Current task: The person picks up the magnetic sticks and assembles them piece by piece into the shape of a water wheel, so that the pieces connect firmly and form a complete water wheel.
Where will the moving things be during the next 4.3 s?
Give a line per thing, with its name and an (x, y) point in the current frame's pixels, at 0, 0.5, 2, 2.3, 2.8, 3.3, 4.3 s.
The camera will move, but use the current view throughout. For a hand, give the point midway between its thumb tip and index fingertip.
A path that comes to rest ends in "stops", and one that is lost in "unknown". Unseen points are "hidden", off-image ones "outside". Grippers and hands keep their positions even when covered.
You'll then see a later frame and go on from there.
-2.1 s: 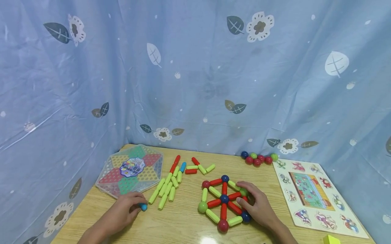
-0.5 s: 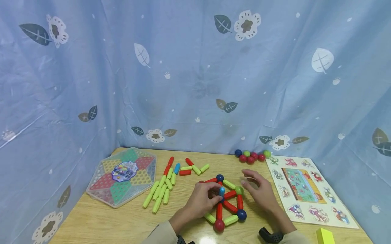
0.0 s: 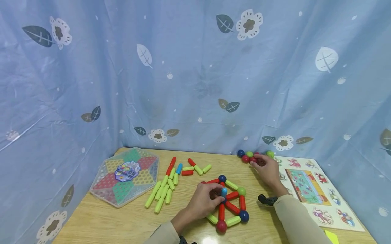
red magnetic ball: (254, 161) (237, 174) (231, 189) stops
lime green magnetic stick: (159, 206) (159, 206) hidden hidden (161, 205) (165, 193) (166, 191)
left hand: (227, 197) (227, 197) (214, 188) (185, 185) (163, 207) (175, 194) (172, 192)
right hand: (254, 159) (241, 172) (244, 196) stops

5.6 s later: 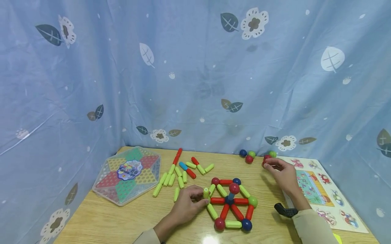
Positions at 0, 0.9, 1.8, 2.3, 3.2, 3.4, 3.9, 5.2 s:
lime green magnetic stick: (206, 194) (206, 192) (204, 192) (208, 187) (213, 181) stops
red magnetic ball: (265, 164) (231, 169) (220, 173) stops
lime green magnetic stick: (177, 195) (177, 195) (177, 195) (177, 195) (177, 195) (177, 195) (195, 195) (211, 200)
left hand: (210, 201) (211, 202) (207, 204) (213, 198) (172, 190) (179, 192) (199, 199) (214, 208)
right hand: (267, 164) (234, 168) (224, 175) (244, 186) (246, 188) (246, 188) (247, 188) (253, 187)

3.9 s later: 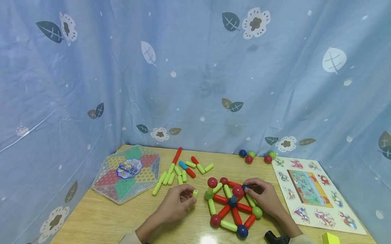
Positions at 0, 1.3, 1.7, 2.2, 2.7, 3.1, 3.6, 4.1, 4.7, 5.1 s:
lime green magnetic stick: (194, 195) (210, 199) stops
red magnetic ball: (249, 159) (249, 159) (249, 160) (248, 162) (225, 173) (212, 192) stops
left hand: (198, 199) (213, 207) (213, 206) (212, 206) (212, 205) (212, 206) (213, 205) (207, 202) (180, 183) (182, 186)
right hand: (246, 188) (252, 187) (253, 162) (249, 160) (228, 172) (212, 193) (230, 181) (254, 183) (252, 185) (252, 185)

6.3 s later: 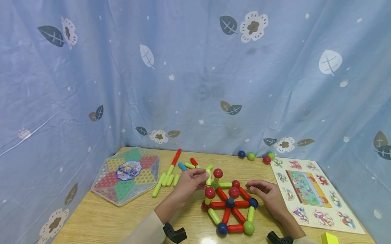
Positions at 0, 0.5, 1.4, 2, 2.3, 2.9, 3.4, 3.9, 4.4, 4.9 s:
lime green magnetic stick: (208, 177) (214, 183) stops
lime green magnetic stick: (176, 180) (176, 180) (176, 180) (188, 181) (191, 180) (227, 189) (229, 195) (224, 193) (231, 203) (231, 203)
left hand: (209, 174) (217, 182) (195, 189) (191, 182) (194, 181) (225, 188) (226, 197) (225, 193) (210, 181) (211, 192)
right hand: (250, 187) (250, 187) (249, 188) (250, 188) (249, 188) (249, 188) (236, 193) (229, 200) (234, 201) (247, 194)

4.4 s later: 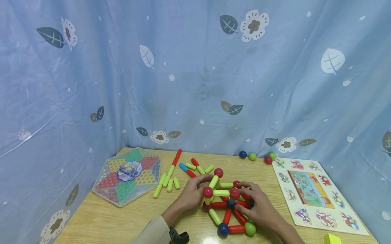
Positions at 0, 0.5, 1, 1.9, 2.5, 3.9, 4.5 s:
red magnetic stick: (191, 174) (191, 174) (191, 174) (191, 174) (191, 174) (196, 176) (220, 187)
left hand: (211, 181) (212, 192) (209, 205) (192, 188) (193, 175) (200, 172) (226, 185)
right hand: (235, 201) (248, 195) (248, 197) (248, 194) stops

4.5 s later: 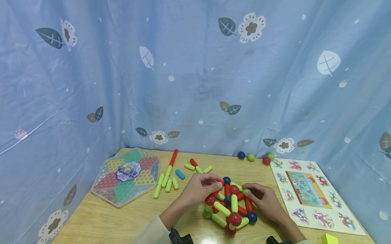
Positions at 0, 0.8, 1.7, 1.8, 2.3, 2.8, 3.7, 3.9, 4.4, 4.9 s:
red magnetic stick: (218, 186) (223, 193) (227, 194) stops
lime green magnetic stick: (175, 184) (175, 184) (175, 184) (175, 184) (175, 184) (178, 184) (183, 184) (194, 181) (211, 187) (211, 188)
left hand: (224, 185) (225, 195) (213, 213) (214, 214) (222, 217) (185, 192) (185, 185) (196, 183) (214, 189) (215, 193)
right hand: (244, 191) (229, 198) (232, 195) (232, 195) (243, 194) (245, 192) (245, 191) (245, 191) (245, 192) (256, 179)

